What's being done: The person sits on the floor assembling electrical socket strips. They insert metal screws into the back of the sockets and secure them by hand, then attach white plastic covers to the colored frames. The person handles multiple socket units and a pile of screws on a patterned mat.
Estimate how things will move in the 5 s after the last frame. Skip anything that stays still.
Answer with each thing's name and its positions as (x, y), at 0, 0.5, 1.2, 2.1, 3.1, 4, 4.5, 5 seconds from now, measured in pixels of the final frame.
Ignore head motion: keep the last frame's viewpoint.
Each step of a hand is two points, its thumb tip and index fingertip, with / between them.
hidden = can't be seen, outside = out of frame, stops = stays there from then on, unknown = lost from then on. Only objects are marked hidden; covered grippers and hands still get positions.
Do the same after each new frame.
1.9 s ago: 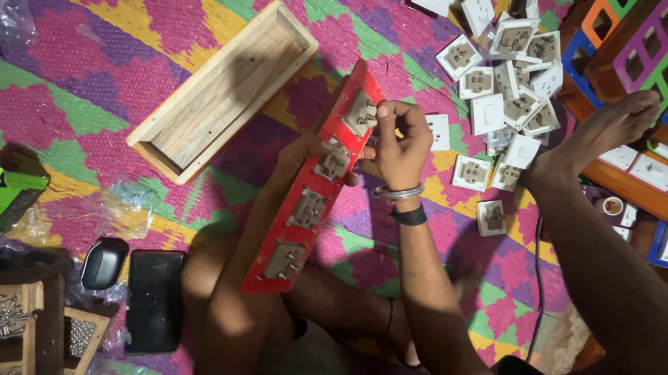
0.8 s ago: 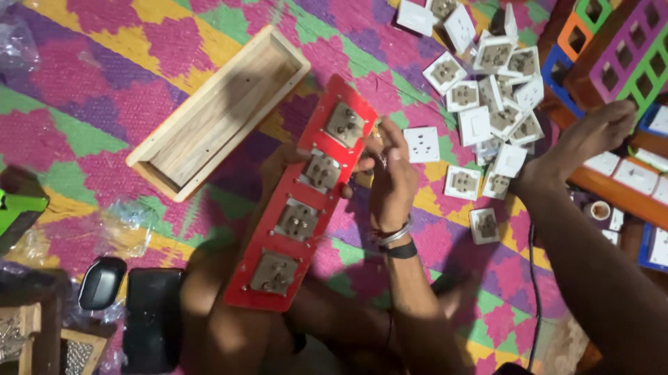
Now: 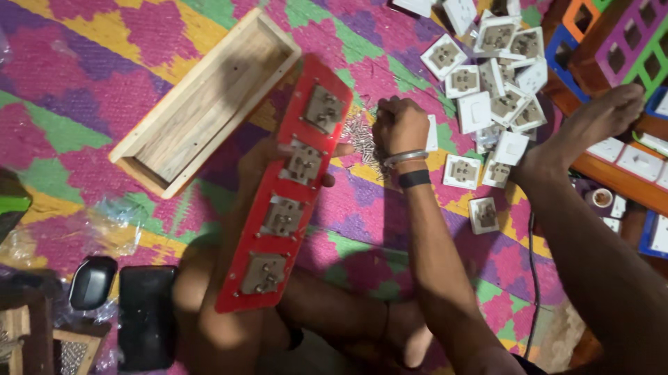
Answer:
red faceplate with sockets: (291, 187) (295, 196) (288, 192) (292, 196) (298, 200) (301, 205) (303, 211) (309, 209)
left hand: (284, 144)/(317, 121) (299, 162)/(325, 137) (296, 152)/(318, 131) (309, 151)/(334, 133) (319, 172)/(328, 101) (324, 179)/(329, 105) (333, 184)/(338, 109) (337, 189)/(344, 116)
right hand: (385, 105)/(385, 105) (383, 106)/(388, 109) (389, 111)/(388, 109) (361, 104)/(366, 102) (351, 106)/(354, 103) (351, 109)/(351, 108) (368, 103)/(372, 107) (367, 113)/(378, 118)

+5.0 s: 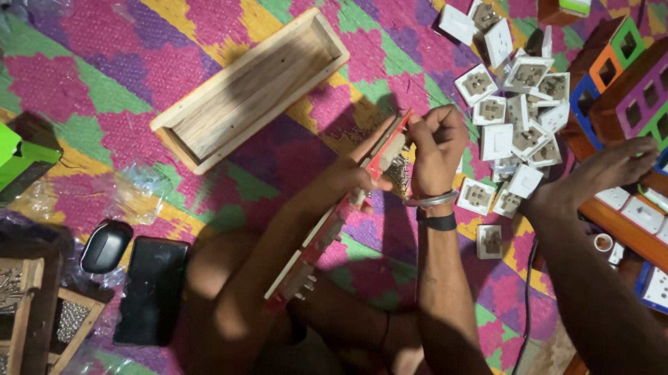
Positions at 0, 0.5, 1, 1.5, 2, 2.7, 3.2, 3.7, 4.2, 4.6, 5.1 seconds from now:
red faceplate with sockets: (339, 206) (343, 205) (364, 184) (333, 160) (347, 166) (351, 172) (351, 173) (350, 171) (351, 171) (351, 171) (341, 167)
left hand: (376, 189)/(388, 123) (367, 167)/(395, 141) (355, 172)/(395, 136) (316, 162)/(334, 125) (340, 162)/(352, 99) (353, 173)/(368, 108) (350, 171)/(368, 110) (349, 167)/(367, 107) (354, 167)/(365, 110) (345, 165)/(363, 111) (327, 149)/(363, 148)
right hand: (410, 124)/(419, 131) (418, 109)/(411, 126) (439, 80)/(430, 96) (409, 133)/(413, 128) (399, 132)/(398, 129) (407, 133)/(399, 136) (404, 135)/(399, 136) (402, 132)/(398, 131) (397, 135)/(401, 134) (406, 134)/(405, 136) (411, 160)/(394, 132)

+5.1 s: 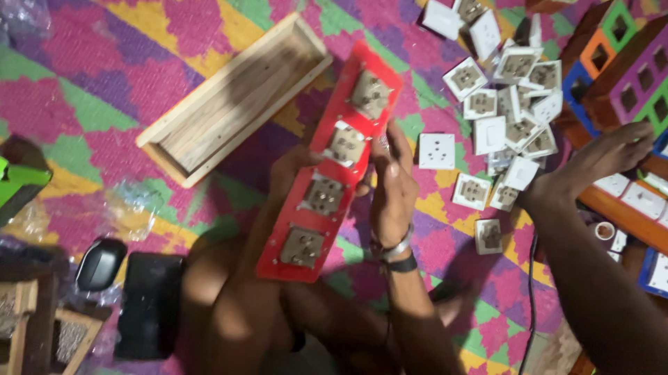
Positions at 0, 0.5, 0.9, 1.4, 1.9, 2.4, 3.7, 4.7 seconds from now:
red faceplate with sockets: (333, 169) (336, 154) (334, 167) (345, 183) (345, 182) (342, 187) (352, 196) (214, 117)
long wooden box: (235, 99) (235, 99) (235, 99) (235, 99) (235, 99) (235, 99) (235, 99) (218, 104)
left hand: (318, 151)/(355, 149) (314, 144)/(342, 133) (333, 149)/(355, 135) (356, 178)/(368, 119) (360, 180)/(373, 120) (358, 178)/(371, 122) (369, 189)/(385, 134) (254, 106)/(267, 45)
right hand: (402, 161)/(385, 132) (423, 127)/(425, 125) (418, 124)/(419, 125) (390, 127)/(391, 115) (392, 133)/(394, 121) (387, 130)/(389, 125) (408, 132)/(429, 135) (635, 153)/(637, 150)

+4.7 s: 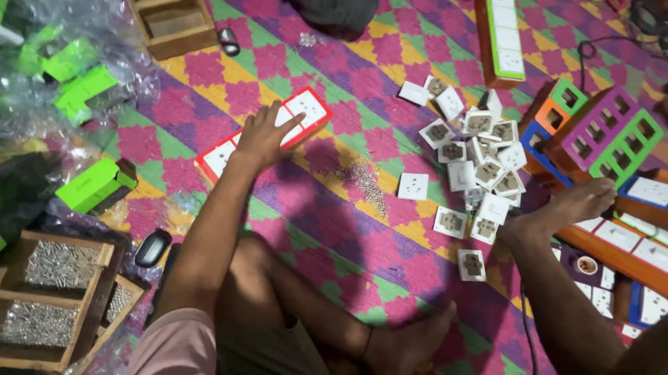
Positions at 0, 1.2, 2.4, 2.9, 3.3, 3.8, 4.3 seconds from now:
red faceplate with sockets: (263, 136) (463, 63) (539, 49) (539, 49) (539, 49) hidden hidden
long wooden box: (268, 148) (421, 70) (537, 68) (537, 68) (537, 68) hidden hidden
purple faceplate: (596, 129) (596, 129) (608, 145) (612, 226) (473, 341) (492, 244) (426, 208)
long wooden box with orange sides: (569, 135) (569, 135) (587, 151) (601, 229) (440, 276) (485, 250) (431, 213)
left hand: (292, 154)/(303, 116) (387, 87)/(364, 40) (551, 169)/(551, 123) (526, 335)/(481, 248) (405, 300)/(455, 268) (415, 317)/(401, 208) (364, 281)/(348, 191)
right hand: (597, 185)/(609, 186) outside/(652, 207) (615, 206)/(642, 205) (555, 257)/(594, 220) (479, 318)/(461, 265) (504, 273)/(511, 224) (443, 222)/(484, 175)

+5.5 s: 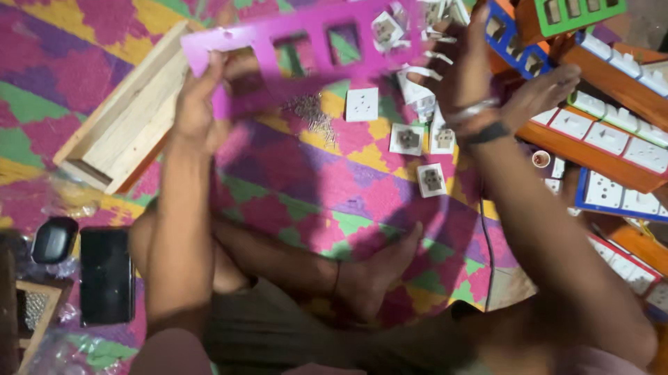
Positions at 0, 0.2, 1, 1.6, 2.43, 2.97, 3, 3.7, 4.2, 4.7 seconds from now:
purple faceplate: (308, 54) (262, 51) (319, 76) (283, 39) (304, 65) (323, 64) (322, 63) (301, 60) (301, 65) (309, 58)
white five-pin socket: (362, 104) (363, 105) (270, 102) (234, 72) (257, 88) (275, 90) (274, 89) (260, 83) (256, 90) (264, 87)
left hand: (210, 62)/(244, 50) (217, 76)/(235, 48) (247, 80)/(282, 61) (261, 85)/(248, 62) (258, 81)/(258, 70) (279, 94)/(281, 78) (279, 94)/(279, 75) (264, 82)/(255, 55) (260, 80)/(255, 52) (272, 82)/(271, 53)
right hand: (463, 37)/(433, 44) (362, 100)/(377, 98) (298, 107)/(306, 89) (336, 102)/(338, 98) (321, 125)/(324, 124) (308, 108)/(313, 109) (309, 107)/(315, 111) (319, 137)/(322, 133) (315, 118)/(316, 118) (286, 125)/(284, 121)

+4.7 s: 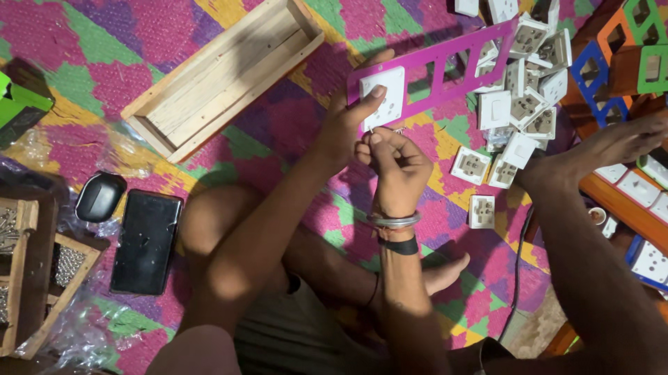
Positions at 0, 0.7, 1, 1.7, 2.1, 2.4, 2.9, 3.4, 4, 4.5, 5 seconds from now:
purple faceplate: (433, 76) (380, 51) (394, 52) (453, 106) (440, 82) (414, 66) (451, 95) (457, 105) (433, 106) (484, 111) (496, 102)
white five-pin socket: (382, 98) (338, 70) (350, 78) (394, 121) (391, 104) (361, 88) (388, 104) (397, 105) (373, 120) (404, 132) (414, 136)
left hand: (384, 90)/(389, 56) (328, 60)/(336, 44) (345, 76)/(339, 53) (398, 112)/(411, 80) (389, 101)/(398, 71) (349, 82)/(353, 58) (364, 75)/(398, 65) (383, 84)/(420, 77) (349, 86)/(380, 67) (384, 116)/(397, 115) (414, 161)/(434, 127)
right hand: (376, 136)/(374, 130) (421, 164)/(422, 168) (401, 168)/(404, 166) (421, 100)/(423, 94) (418, 92)/(427, 103) (380, 153)/(387, 154) (423, 117)/(419, 117) (394, 109)/(391, 102) (435, 124)/(417, 132) (478, 126)/(468, 130) (487, 96)/(471, 106)

